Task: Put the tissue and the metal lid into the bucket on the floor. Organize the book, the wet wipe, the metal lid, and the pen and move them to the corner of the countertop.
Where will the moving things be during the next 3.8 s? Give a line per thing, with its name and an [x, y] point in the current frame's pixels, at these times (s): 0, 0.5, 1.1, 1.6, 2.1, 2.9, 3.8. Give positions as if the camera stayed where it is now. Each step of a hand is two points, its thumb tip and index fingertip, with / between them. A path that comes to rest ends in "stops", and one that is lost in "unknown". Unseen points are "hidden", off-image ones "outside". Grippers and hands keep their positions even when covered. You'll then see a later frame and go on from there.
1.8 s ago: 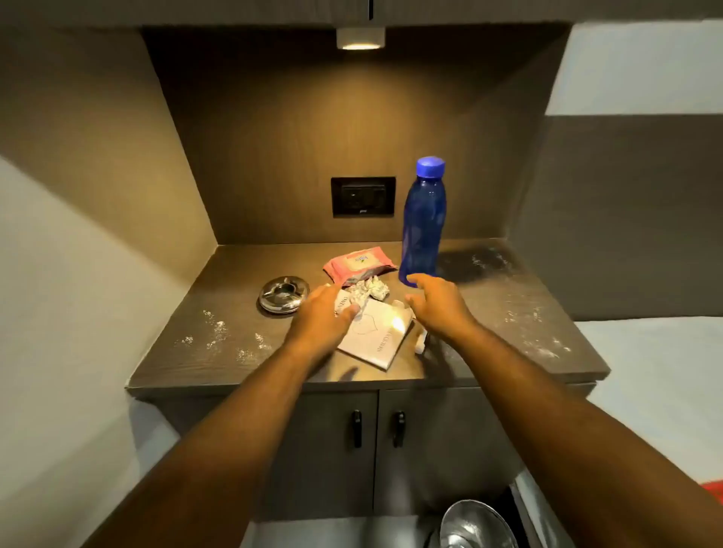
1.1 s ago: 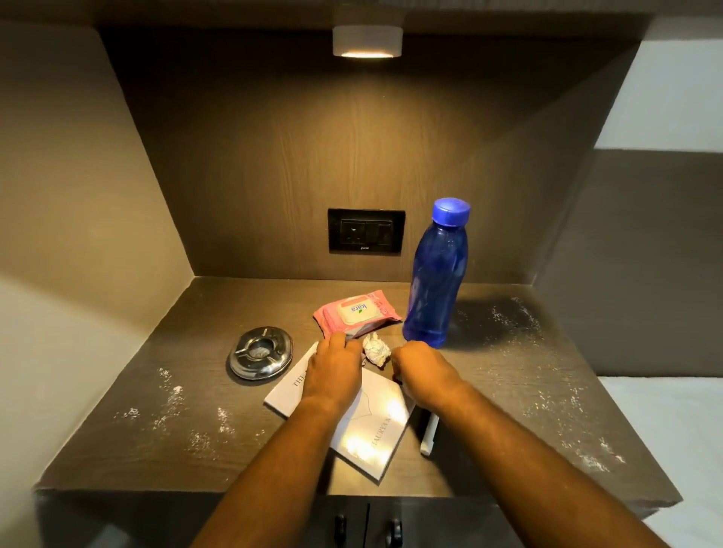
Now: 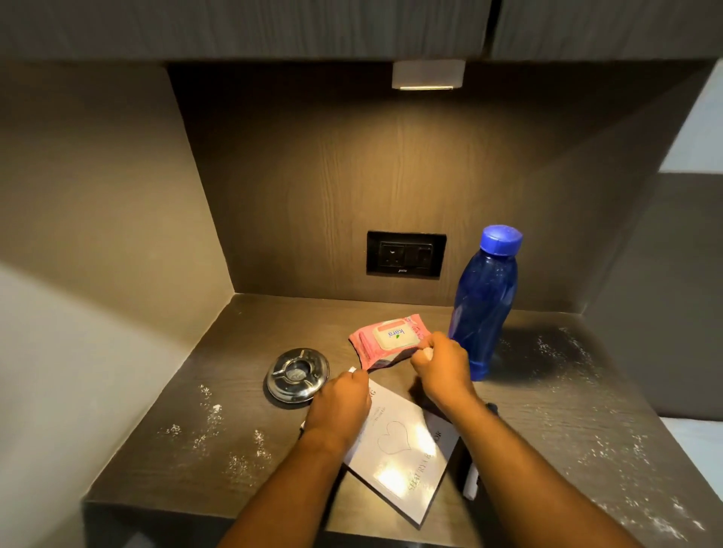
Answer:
crumpled white tissue: [352, 371] [443, 452] outside outside hidden hidden hidden
crumpled white tissue: [428, 354] [542, 480] outside outside hidden hidden hidden
white paperback book: [390, 444] [390, 444] [390, 444] [390, 444] [390, 444] [390, 444] [376, 449]
left hand: [363, 378]/[361, 374] [462, 445]/[467, 464] outside outside outside outside [416, 510]/[375, 458]
right hand: [421, 350]/[417, 350] [524, 451]/[524, 455] outside outside outside outside [401, 435]/[422, 430]

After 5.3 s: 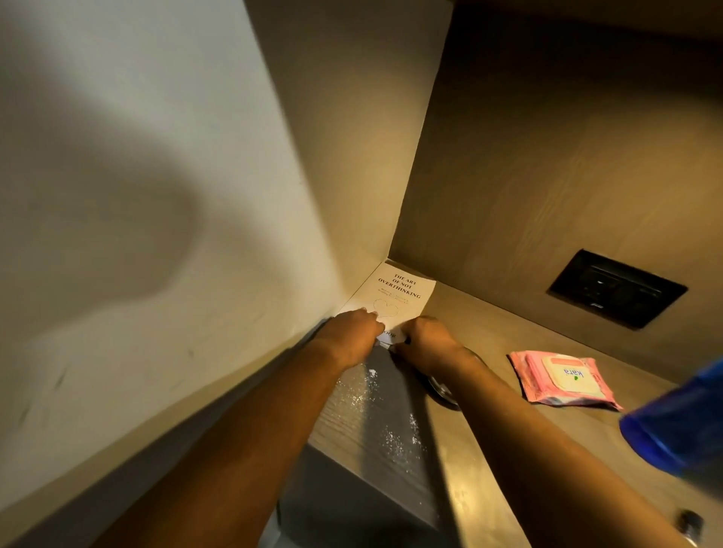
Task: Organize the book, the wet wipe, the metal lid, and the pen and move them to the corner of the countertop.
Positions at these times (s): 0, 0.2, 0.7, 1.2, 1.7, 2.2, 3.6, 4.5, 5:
pink wet wipe pack: [564, 379] [564, 379] [587, 381] [564, 376] [466, 292] [395, 285] [392, 299] stops
round metal lid: [445, 391] [445, 391] [445, 391] [445, 391] [445, 391] [445, 391] [401, 266] stops
black and white marker pen: [688, 531] [688, 531] [688, 531] [688, 531] [688, 531] [688, 531] [688, 531] [688, 531] outside
left hand: [370, 336]/[377, 325] [360, 321]/[375, 308] [449, 355]/[433, 342] [552, 416]/[539, 362] [467, 319]/[446, 279] [376, 299]/[372, 294] [386, 274]/[388, 269] [526, 411]/[520, 406] outside
right hand: [394, 348]/[399, 341] [401, 334]/[403, 329] [519, 325]/[534, 324] [589, 382]/[590, 385] [481, 314]/[473, 294] [392, 308]/[395, 301] [422, 280]/[416, 280] [601, 421]/[603, 437] [666, 536]/outside

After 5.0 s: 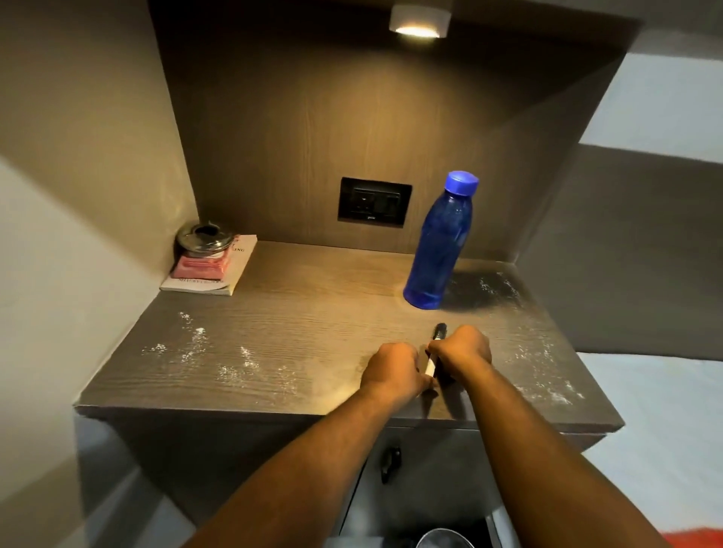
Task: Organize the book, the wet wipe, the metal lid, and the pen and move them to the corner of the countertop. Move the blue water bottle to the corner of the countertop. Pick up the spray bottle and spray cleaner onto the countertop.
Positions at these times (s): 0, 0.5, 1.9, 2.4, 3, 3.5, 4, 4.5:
black and white marker pen: [434, 353] [286, 267] [232, 255] [232, 255] hidden hidden hidden hidden
blue water bottle: [441, 242] [441, 242] [441, 242] [428, 236] [280, 188] [270, 194] [277, 218] [277, 218]
left hand: [436, 380]/[420, 374] [285, 293]/[282, 296] [369, 285]/[359, 272] [408, 286]/[408, 261] [268, 242]/[270, 233] [268, 245]/[265, 225] [336, 329]/[317, 295] outside/[673, 504]
right hand: [425, 343]/[439, 350] [292, 276]/[289, 277] [425, 247]/[471, 256] [407, 232]/[449, 216] [259, 172]/[289, 162] [255, 189]/[280, 170] [395, 316]/[424, 299] outside

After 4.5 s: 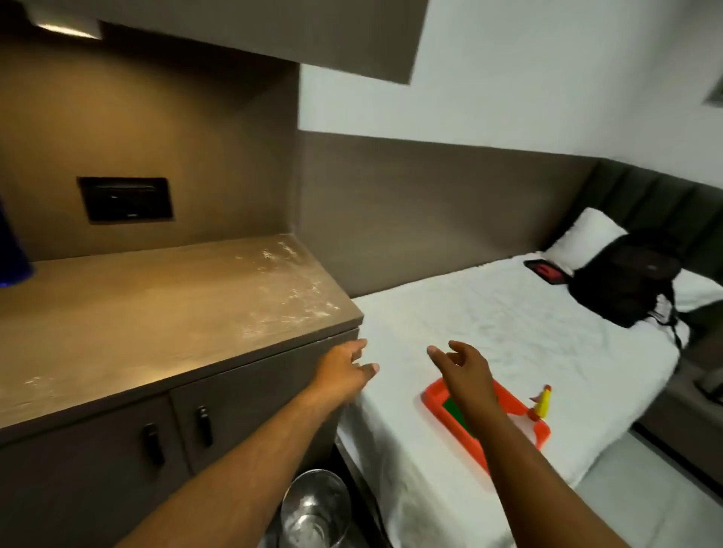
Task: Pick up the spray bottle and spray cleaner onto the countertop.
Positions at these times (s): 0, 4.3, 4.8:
spray bottle with yellow trigger: [529, 423] [370, 322] [467, 359]
right hand: [431, 346]/[448, 341] [335, 290]/[340, 298] [455, 335]/[456, 344]

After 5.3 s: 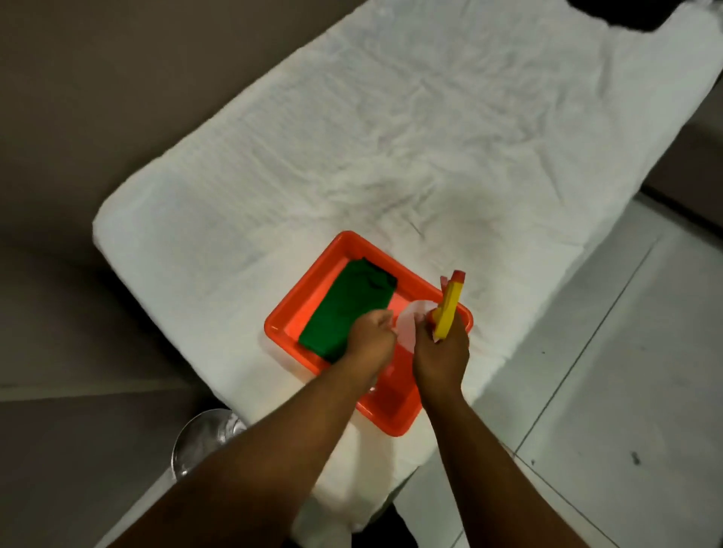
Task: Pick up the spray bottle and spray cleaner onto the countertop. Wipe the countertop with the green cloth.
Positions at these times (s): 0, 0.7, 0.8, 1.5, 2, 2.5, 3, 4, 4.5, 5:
green cloth: [345, 307] [332, 317] [303, 331] hidden outside outside outside outside outside outside
left hand: [388, 330]/[391, 318] [335, 309]/[338, 305] [309, 316]/[316, 302] unknown
right hand: [420, 318]/[428, 318] [346, 298]/[340, 314] [324, 299]/[309, 315] outside outside outside outside outside outside outside

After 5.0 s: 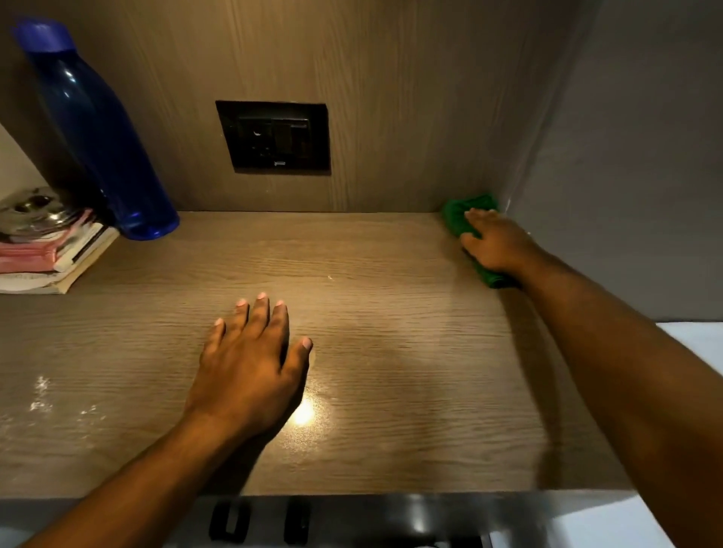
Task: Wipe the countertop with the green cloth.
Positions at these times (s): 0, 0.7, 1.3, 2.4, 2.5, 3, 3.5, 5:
green cloth: [482, 238] [340, 274] [427, 331] [425, 420] [432, 422] [392, 413] outside [223, 390]
left hand: [304, 332]/[280, 293] [303, 334]/[279, 295] [301, 335]/[277, 297] [339, 349]/[337, 316] [438, 375]/[422, 327] [416, 400]/[401, 335] outside [233, 360]/[220, 312]
right hand: [460, 234]/[471, 211] [296, 276]/[301, 248] [372, 314]/[398, 281] [522, 363]/[528, 332] [532, 371]/[536, 346] [517, 384]/[520, 383] [320, 340]/[342, 338] [387, 327]/[420, 324]

